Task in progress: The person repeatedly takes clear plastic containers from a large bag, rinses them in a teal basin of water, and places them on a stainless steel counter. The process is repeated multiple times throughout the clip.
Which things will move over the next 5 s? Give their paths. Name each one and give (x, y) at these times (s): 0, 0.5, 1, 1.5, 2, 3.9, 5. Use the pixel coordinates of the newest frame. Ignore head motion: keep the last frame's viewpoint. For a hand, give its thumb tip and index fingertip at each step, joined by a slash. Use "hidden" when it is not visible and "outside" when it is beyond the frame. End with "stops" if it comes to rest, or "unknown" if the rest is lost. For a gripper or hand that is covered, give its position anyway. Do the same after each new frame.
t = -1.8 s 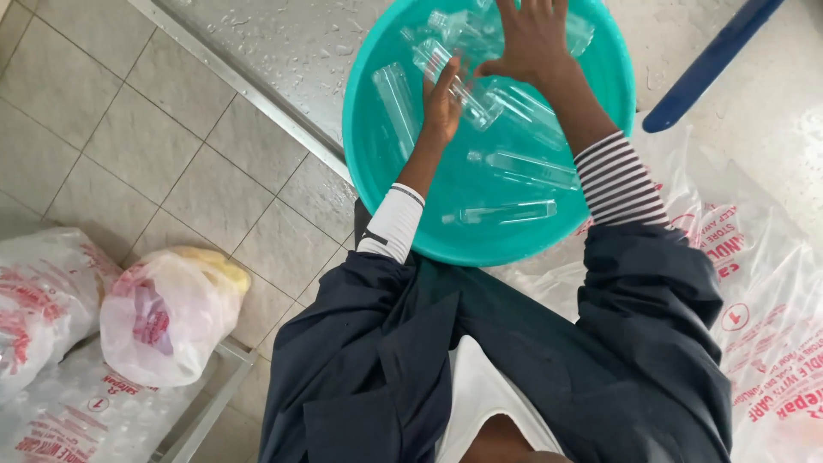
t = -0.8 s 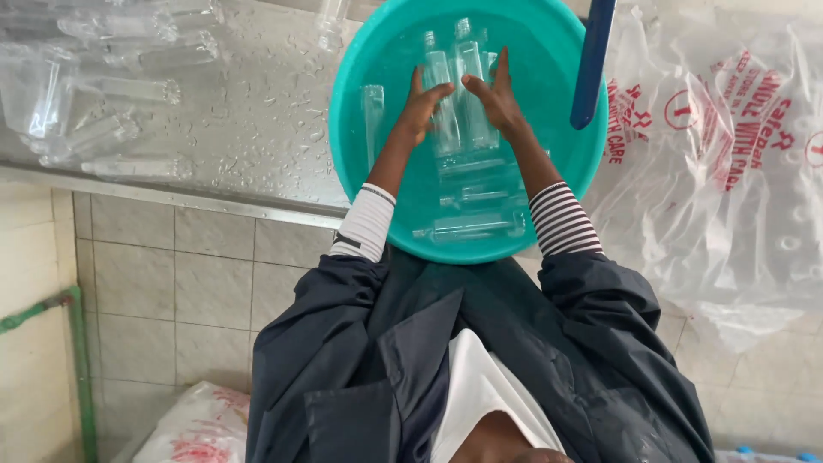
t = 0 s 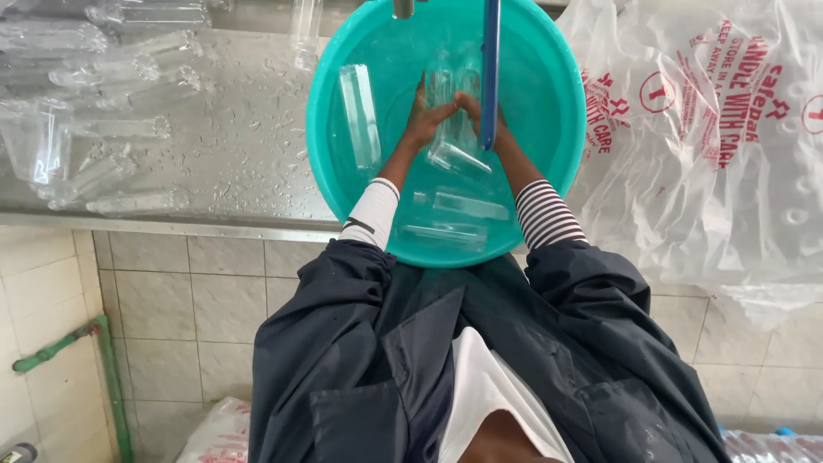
bunch of clear plastic bottles: (453, 90) (450, 96) (449, 99) (479, 78) (470, 62) (494, 60) (201, 128)
left hand: (460, 102)/(427, 68) (457, 103)/(421, 77) (457, 106)/(418, 74) (474, 85)/(431, 29) (480, 91)/(423, 26) (387, 70)/(466, 60) (263, 97)/(242, 80)
right hand: (456, 96)/(457, 92) (450, 90)/(474, 75) (455, 99)/(482, 76) (497, 69)/(520, 15) (482, 74)/(502, 12) outside/(462, 8) (444, 120)/(449, 111)

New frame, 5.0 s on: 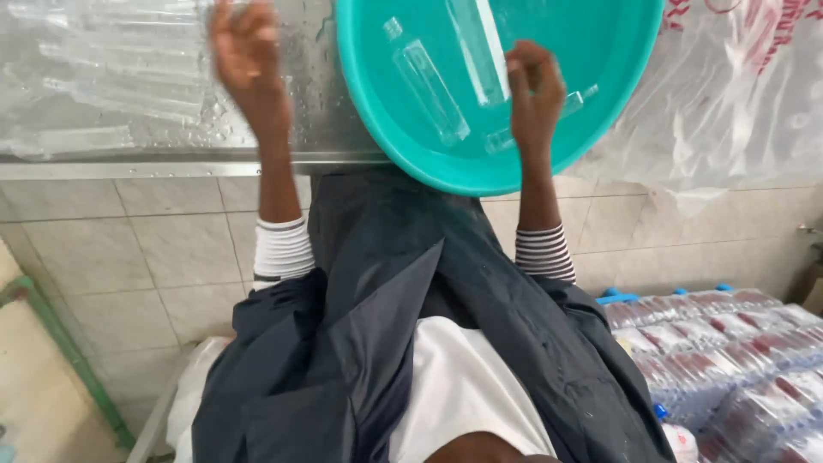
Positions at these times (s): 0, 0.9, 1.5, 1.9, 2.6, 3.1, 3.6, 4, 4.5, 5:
bunch of clear plastic bottles: (473, 71) (522, 96) (544, 50) (502, 38) (481, 44) (487, 46) (508, 21) outside outside (644, 12)
left hand: (267, 29)/outside outside (454, 112)/(467, 51) (522, 32)/outside (520, 11)/outside (511, 4)/outside unknown
right hand: (512, 61)/(517, 49) (540, 89)/(526, 87) (563, 29)/(558, 30) (529, 10)/outside (497, 2)/(503, 1) (515, 0)/outside unknown

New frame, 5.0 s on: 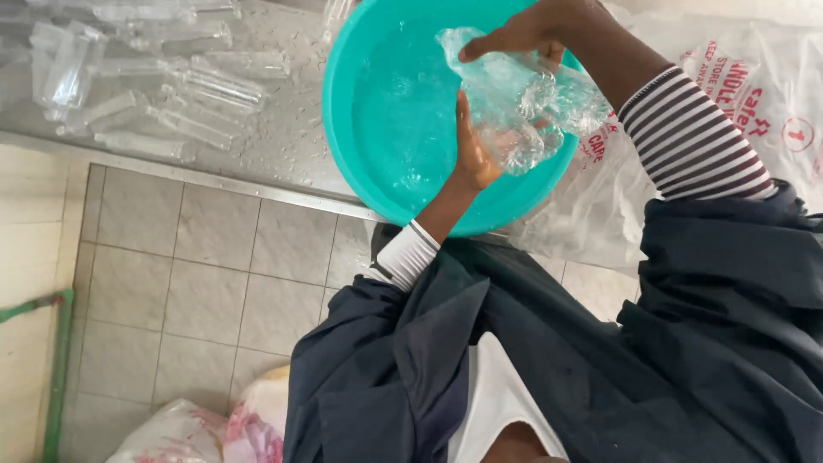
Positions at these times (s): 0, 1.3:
bunch of clear plastic bottles: (527, 105) (239, 125)
left hand: (458, 93)/(513, 83) (219, 143)/(243, 118)
right hand: (458, 58)/(508, 36) (191, 115)/(198, 69)

